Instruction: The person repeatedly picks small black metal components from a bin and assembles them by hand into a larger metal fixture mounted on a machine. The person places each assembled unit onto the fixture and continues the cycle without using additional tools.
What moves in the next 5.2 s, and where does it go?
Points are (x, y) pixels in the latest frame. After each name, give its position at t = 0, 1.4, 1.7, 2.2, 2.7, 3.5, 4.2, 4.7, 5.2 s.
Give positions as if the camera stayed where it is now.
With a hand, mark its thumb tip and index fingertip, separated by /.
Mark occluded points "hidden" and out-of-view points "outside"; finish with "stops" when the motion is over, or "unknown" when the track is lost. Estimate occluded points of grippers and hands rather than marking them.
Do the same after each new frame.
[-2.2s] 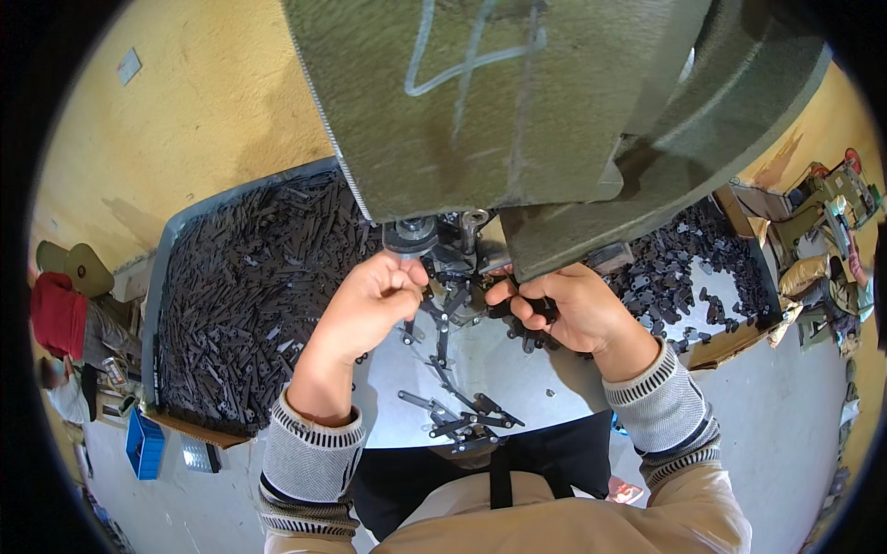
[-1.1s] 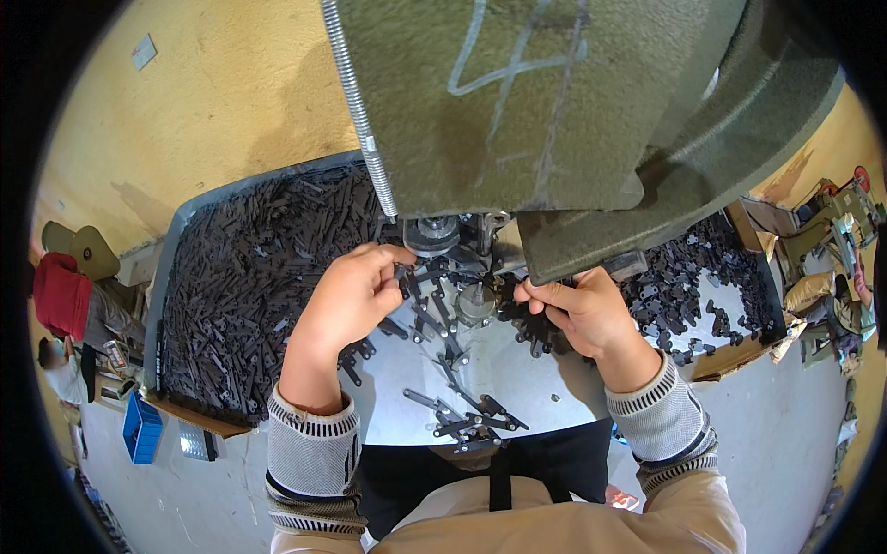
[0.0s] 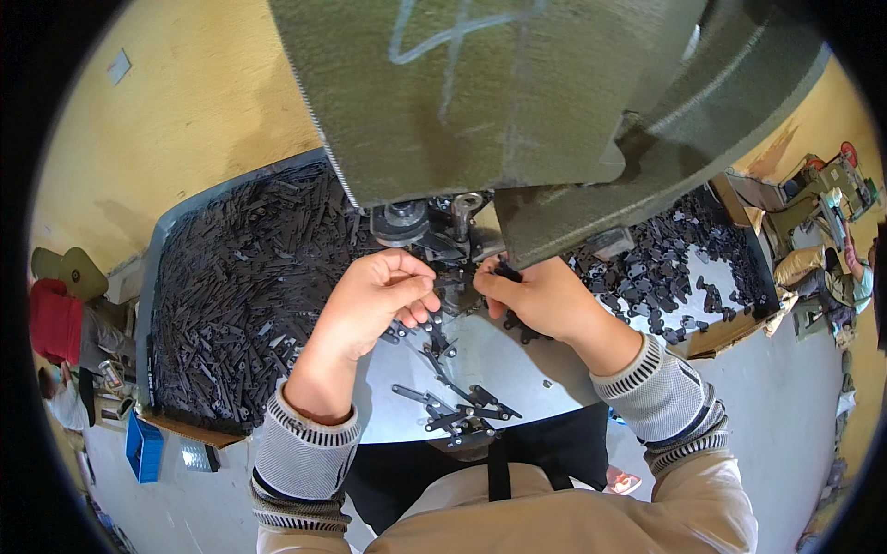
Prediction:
handful of small black metal plates: (507, 273) (513, 275) (538, 284) (534, 290) (535, 270) (505, 275) (548, 284) (500, 278) (519, 287)
flat black metal strip: (443, 280) (416, 259) (414, 267) hidden hidden hidden hidden hidden hidden
flat black metal strip: hidden hidden hidden (381, 339) (432, 263) (443, 281) (441, 270) (405, 263) (416, 264)
left hand: (429, 279)/(432, 280) (385, 252)/(389, 246) (394, 267)/(396, 256) (375, 347)/(373, 334) (406, 262)/(404, 262) (432, 277)/(432, 277) (426, 266)/(424, 274) (373, 258)/(377, 245) (390, 266)/(392, 253)
right hand: (481, 282)/(486, 291) (483, 274)/(482, 268) (532, 263)/(511, 252) (515, 260)/(505, 269) (508, 262)/(514, 274) (480, 292)/(488, 294) (520, 292)/(526, 281) (470, 288)/(468, 268) (517, 287)/(493, 268)

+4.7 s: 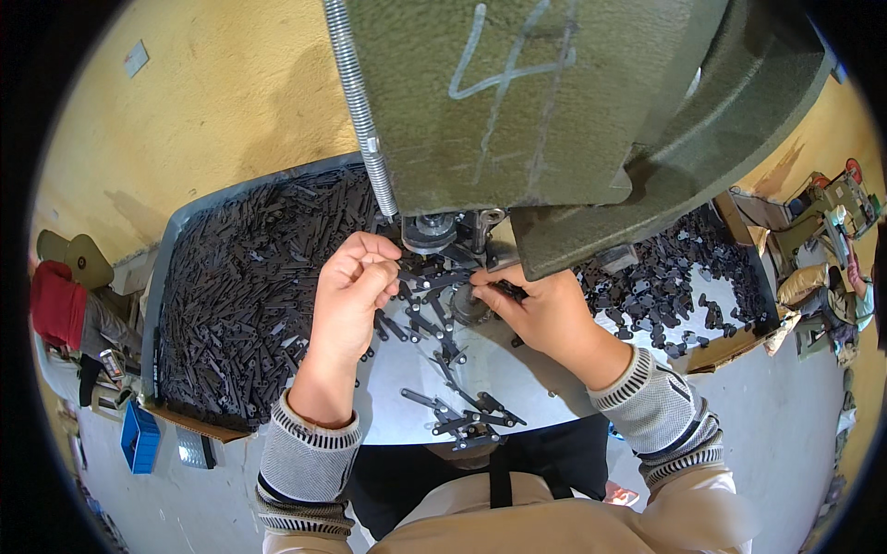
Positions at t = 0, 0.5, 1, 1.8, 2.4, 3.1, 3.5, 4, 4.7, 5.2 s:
handful of small black metal plates: (510, 289) (528, 299) (540, 312) (533, 290) (537, 286) (509, 283) (554, 318) (536, 286) (541, 302) (533, 310)
flat black metal strip: hidden hidden hidden (394, 331) (454, 276) (453, 289) (460, 286) (435, 275) (426, 274) hidden
left hand: (389, 265)/(394, 253) (405, 273)/(407, 262) (392, 270)/(390, 260) (387, 332)/(391, 325) (438, 276)/(435, 271) (436, 284)/(438, 283) (437, 283)/(437, 283) (408, 252)/(412, 259) (403, 269)/(409, 264) (375, 343)/(384, 331)
right hand: (481, 298)/(480, 279) (526, 299)/(504, 280) (525, 281)/(509, 282) (521, 295)/(512, 286) (515, 283)/(516, 304) (484, 293)/(494, 303) (529, 327)/(527, 316) (515, 292)/(518, 280) (532, 283)/(500, 276) (516, 281)/(512, 291)

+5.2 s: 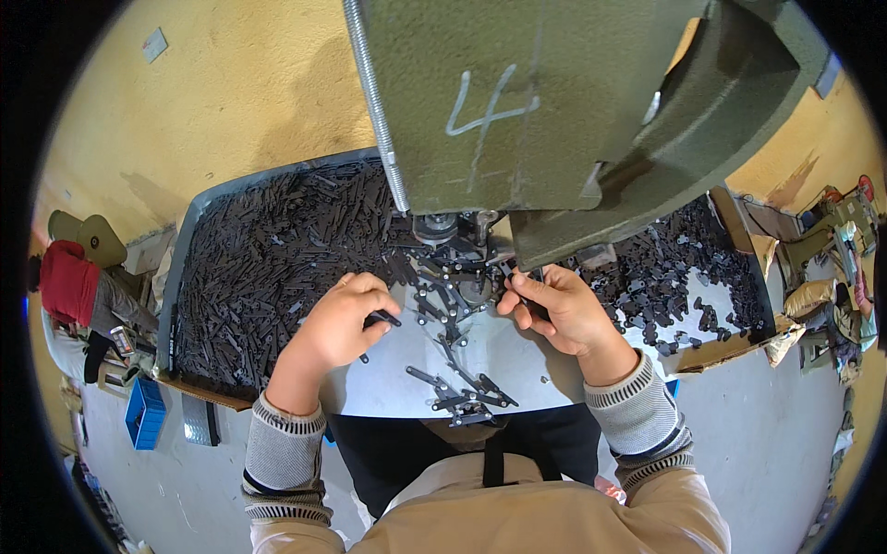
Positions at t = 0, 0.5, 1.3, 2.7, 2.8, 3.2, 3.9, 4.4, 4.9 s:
handful of small black metal plates: (532, 301) (546, 299) hidden (515, 291) (513, 291) (510, 292) (528, 310) (546, 304) (552, 298)
flat black metal strip: (385, 317) (404, 298) (463, 280) (429, 268) (428, 267) (428, 267) hidden hidden hidden
left hand: (385, 325)/(394, 313) (396, 298)/(395, 295) (458, 285)/(462, 283) (404, 258)/(403, 251) (401, 257)/(400, 250) (401, 256)/(398, 249) (369, 261)/(363, 250) (382, 304)/(362, 289) (395, 289)/(389, 285)
right hand: (518, 273)/(513, 283) (533, 276)/(536, 287) (503, 275)/(501, 280) (493, 285)/(494, 275) (491, 285)/(492, 276) (485, 288)/(486, 277) (529, 291)/(508, 275) (542, 271)/(529, 275) (532, 276)/(531, 285)

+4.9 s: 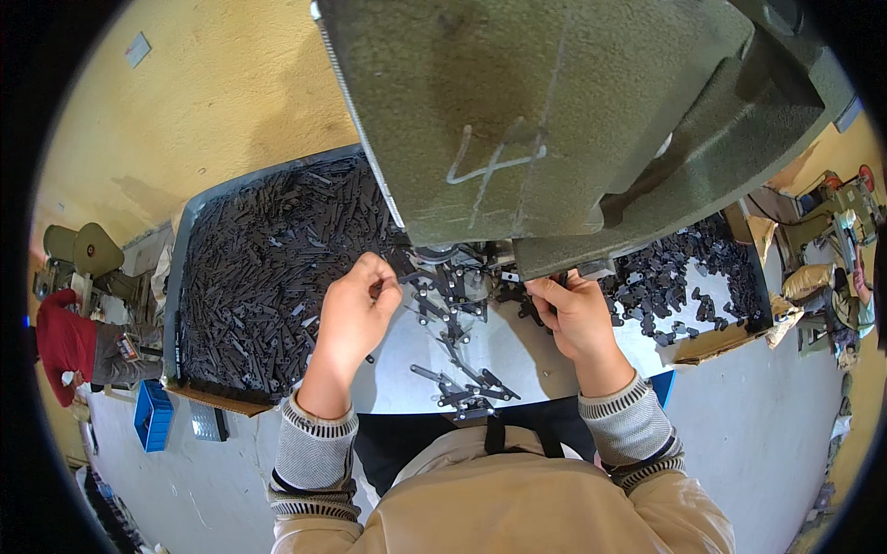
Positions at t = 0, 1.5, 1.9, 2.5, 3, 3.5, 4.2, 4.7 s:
handful of small black metal plates: (552, 294) (544, 293) (533, 296) (521, 291) (509, 286) (528, 306) (541, 309) (541, 288)
flat black metal strip: (384, 285) (460, 279) (463, 278) (424, 272) (425, 271) (436, 274) hidden hidden
left hand: (396, 288)/(389, 284) (449, 278)/(449, 278) (451, 277)/(451, 278) (401, 258)/(403, 255) (405, 258)/(406, 254) (419, 270)/(420, 260) (397, 302)/(395, 294) (435, 270)/(431, 269)
right hand: (531, 273)/(531, 281) (518, 291)/(518, 286) (521, 296)/(519, 284) (515, 272)/(519, 263) (488, 281)/(489, 269) (524, 292)/(509, 281) (530, 285)/(524, 291) (519, 284)/(517, 288)

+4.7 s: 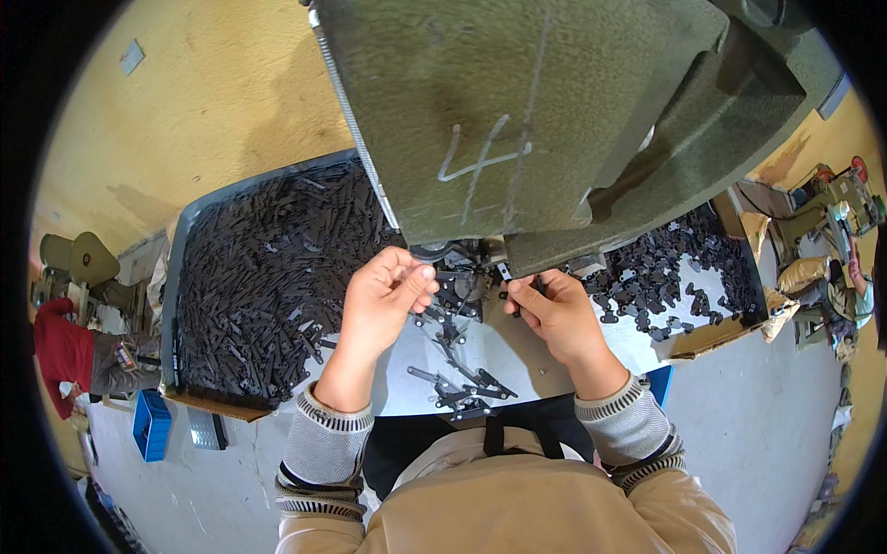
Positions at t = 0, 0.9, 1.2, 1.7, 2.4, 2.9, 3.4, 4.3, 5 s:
handful of small black metal plates: (535, 287) (547, 296) (550, 298) (529, 278) (530, 296) (526, 305) (539, 303) (531, 287) (550, 284)
left hand: (429, 272)/(425, 271) (436, 277)/(438, 276) (437, 276)/(439, 275) (412, 261)/(416, 264) (409, 268)/(410, 263) (409, 274)/(409, 266) (357, 285)/(349, 284) (451, 276)/(449, 279) (440, 284)/(439, 284)
right hand: (512, 283)/(511, 288) (487, 285)/(493, 287) (528, 300)/(526, 290) (506, 279)/(510, 271) (517, 277)/(504, 268) (520, 283)/(510, 278) (532, 277)/(529, 280) (503, 282)/(503, 289) (525, 282)/(527, 278)

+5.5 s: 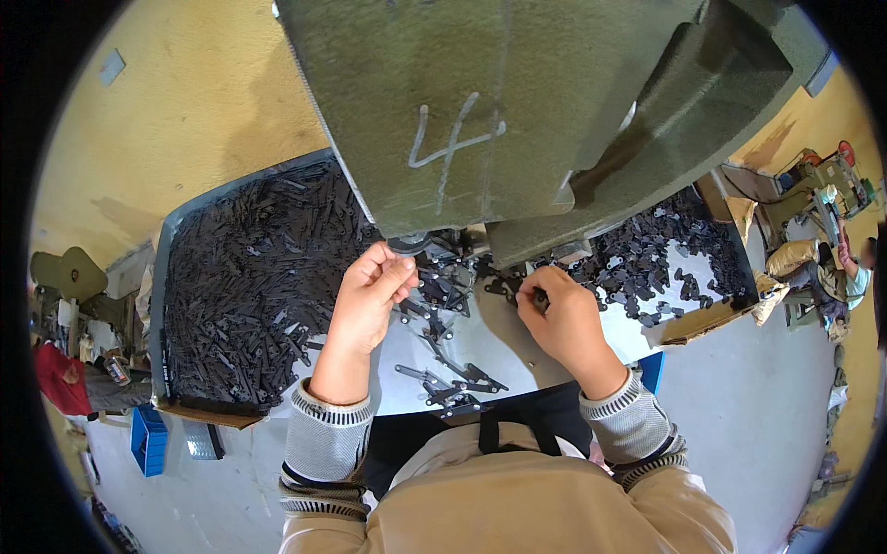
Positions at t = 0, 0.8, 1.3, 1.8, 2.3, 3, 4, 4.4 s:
handful of small black metal plates: (539, 298) (511, 288) (518, 296) (521, 295) (531, 291) (522, 284) (515, 286) (512, 287)
flat black metal strip: (427, 263) (408, 268) (390, 255) hidden hidden hidden hidden hidden
flat black metal strip: hidden hidden hidden hidden (327, 268) (440, 267) stops
left hand: (409, 260)/(406, 262) (391, 262)/(388, 250) (381, 259)/(372, 246) (336, 288)/(322, 284) (331, 277)/(331, 261) (428, 266)/(428, 270) (428, 272)/(425, 270) (427, 273)/(423, 273)
right hand: (521, 297)/(528, 293) (509, 271)/(491, 257) (511, 270)/(493, 270) (517, 272)/(500, 268) (531, 262)/(515, 268) (496, 280)/(493, 290) (489, 268)/(494, 261) (503, 284)/(502, 274)

